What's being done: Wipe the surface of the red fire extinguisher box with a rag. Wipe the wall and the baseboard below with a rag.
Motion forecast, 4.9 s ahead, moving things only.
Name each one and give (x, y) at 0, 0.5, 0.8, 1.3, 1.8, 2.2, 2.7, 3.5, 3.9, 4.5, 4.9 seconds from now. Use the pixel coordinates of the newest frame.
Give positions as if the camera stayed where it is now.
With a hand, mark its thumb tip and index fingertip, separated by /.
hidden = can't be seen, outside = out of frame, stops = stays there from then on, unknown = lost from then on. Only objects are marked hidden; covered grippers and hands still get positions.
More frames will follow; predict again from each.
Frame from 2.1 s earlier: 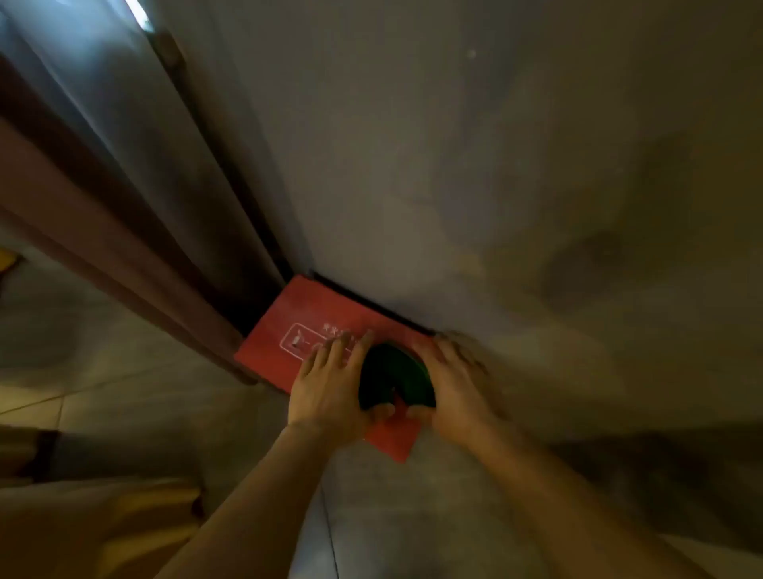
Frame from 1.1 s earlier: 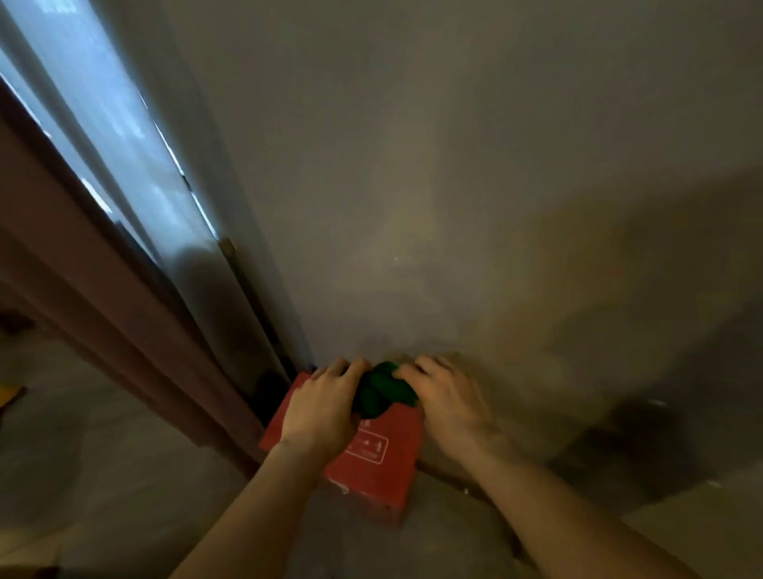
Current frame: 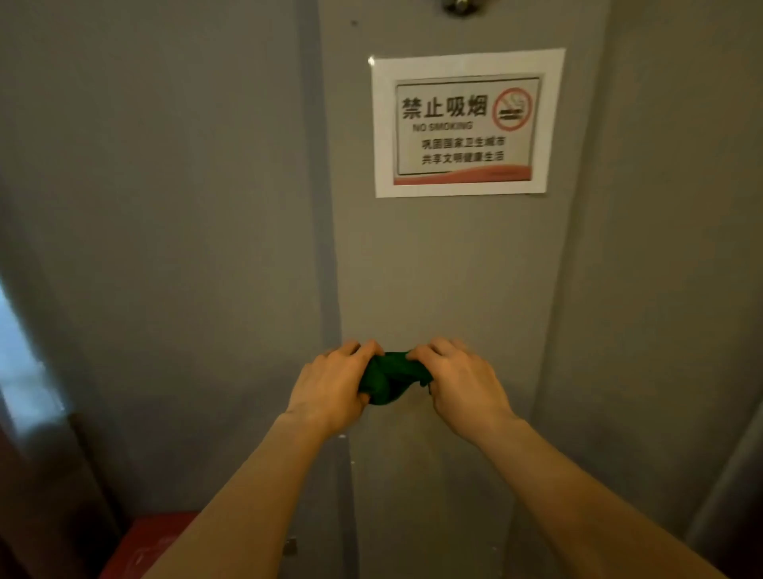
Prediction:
green rag: (391, 375) (446, 369) (433, 387) (458, 471) (443, 578) outside outside outside outside outside outside
left hand: (366, 389)/(378, 354) (421, 379)/(434, 347) (413, 396)/(424, 367) (440, 481)/(448, 452) outside/(434, 558) outside outside outside outside outside outside
right hand: (438, 379)/(411, 357) (494, 376)/(468, 355) (471, 393)/(448, 372) (490, 474)/(468, 454) outside/(451, 565) outside outside outside outside outside outside

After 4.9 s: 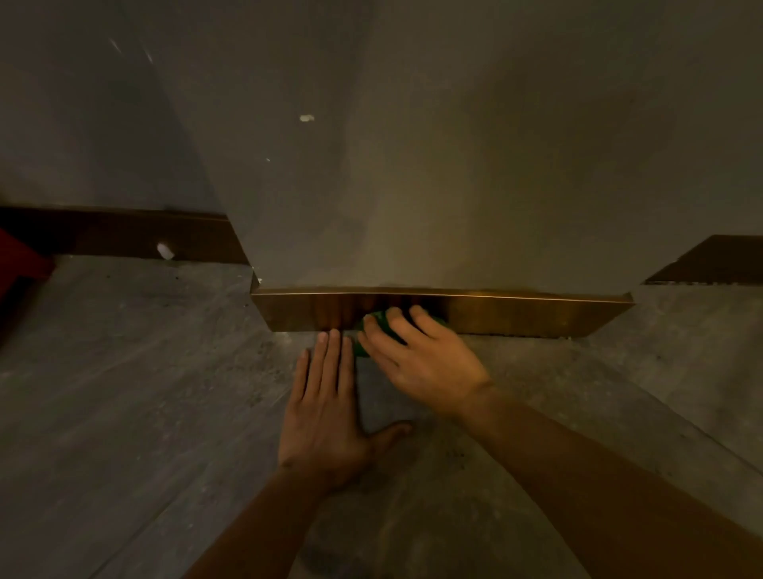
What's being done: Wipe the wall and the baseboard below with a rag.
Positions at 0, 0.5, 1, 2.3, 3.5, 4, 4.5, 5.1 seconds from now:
green rag: (384, 327) (478, 332) (584, 342) (688, 356) outside (698, 280) (629, 266) (666, 268)
left hand: (409, 421)/(347, 340) (411, 424)/(351, 337) (412, 423)/(349, 335) (637, 344)/(651, 288) outside/(723, 288) (724, 400)/(660, 322) (713, 403)/(648, 333) (711, 402)/(652, 331)
right hand: (394, 345)/(375, 323) (501, 352)/(471, 325) (608, 377)/(580, 340) (687, 388)/(711, 299) outside (720, 318)/(701, 274) (646, 282)/(627, 273) (688, 285)/(669, 272)

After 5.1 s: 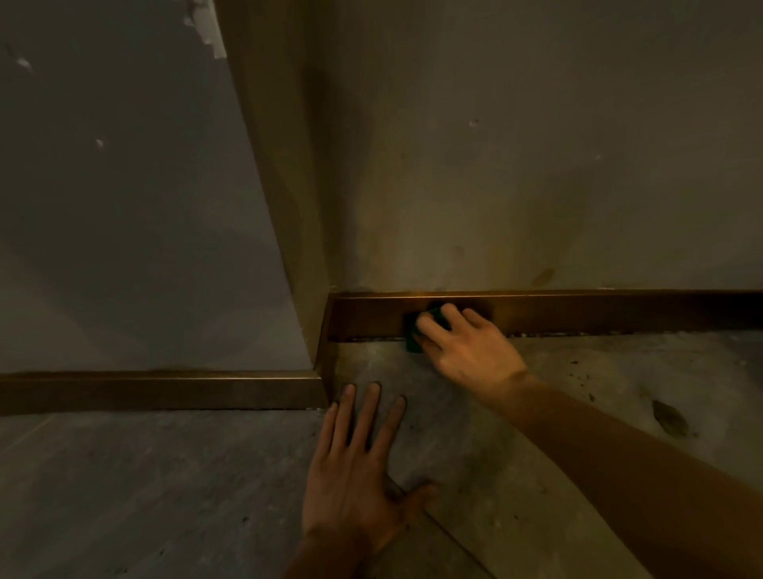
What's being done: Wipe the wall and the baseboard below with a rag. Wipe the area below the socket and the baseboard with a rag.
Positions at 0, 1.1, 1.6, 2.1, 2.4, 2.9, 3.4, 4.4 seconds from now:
green rag: (427, 327) (509, 361) (460, 385) (400, 354) (386, 335) (31, 275) outside outside
left hand: (439, 485)/(403, 398) (456, 476)/(414, 381) (484, 440)/(427, 294) (370, 368)/(362, 293) (366, 351)/(349, 264) outside outside outside
right hand: (446, 345)/(431, 331) (521, 377)/(508, 333) (463, 374)/(467, 333) (376, 458)/(394, 285) (380, 392)/(385, 265) (31, 346)/outside outside outside

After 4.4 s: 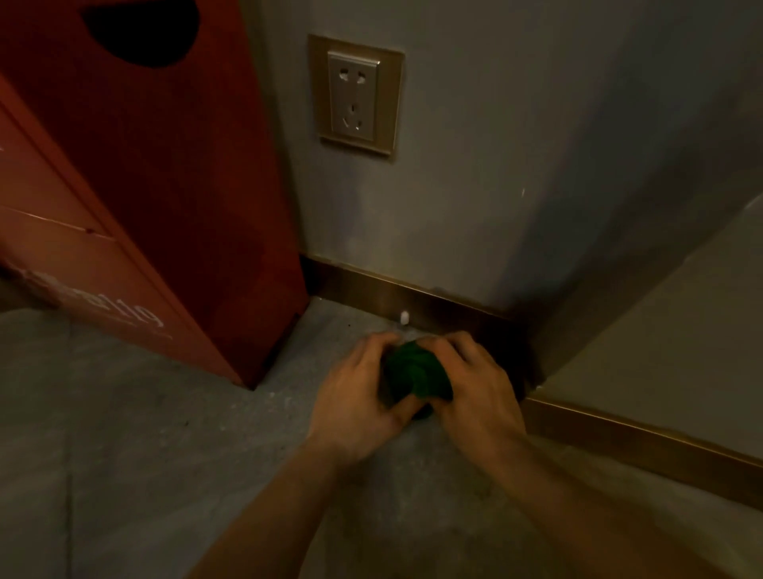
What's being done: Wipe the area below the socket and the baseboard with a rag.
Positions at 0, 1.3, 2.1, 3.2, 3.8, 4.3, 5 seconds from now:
green rag: (415, 374) (379, 320) (411, 319) (462, 333) (446, 383) (449, 417) (511, 447)
left hand: (431, 396)/(406, 337) (421, 407)/(374, 349) (421, 410)/(378, 348) (421, 410)/(379, 345) (420, 413)/(373, 338) (474, 455)/(432, 348) (497, 444)/(497, 409)
right hand: (426, 395)/(418, 346) (383, 330)/(373, 313) (420, 355)/(404, 330) (467, 366)/(463, 355) (458, 366)/(448, 346) (451, 439)/(442, 386) (521, 491)/(504, 404)

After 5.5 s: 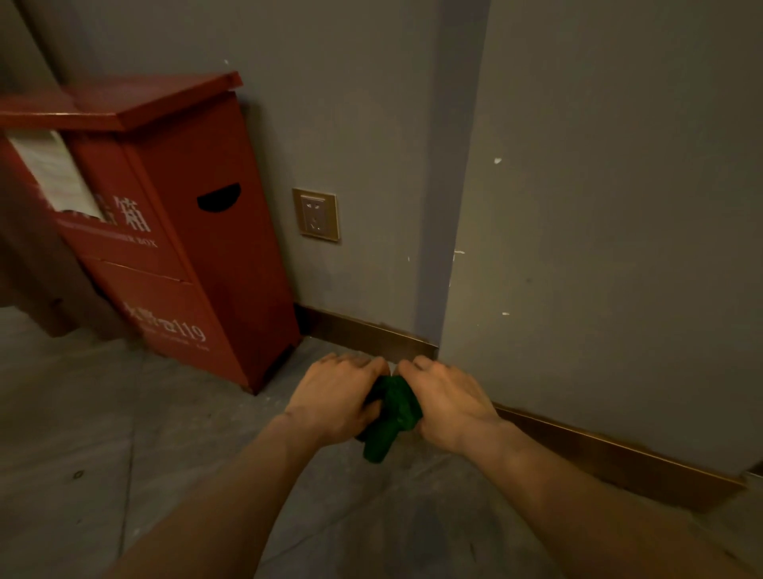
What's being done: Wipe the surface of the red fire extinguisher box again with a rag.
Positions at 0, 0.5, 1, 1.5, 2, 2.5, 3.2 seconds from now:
green rag: (391, 411) (414, 365) hidden hidden hidden outside (103, 28)
left hand: (385, 398)/(384, 379) (394, 346)/(394, 319) unknown
right hand: (408, 414)/(397, 379) (444, 363)/(414, 317) unknown

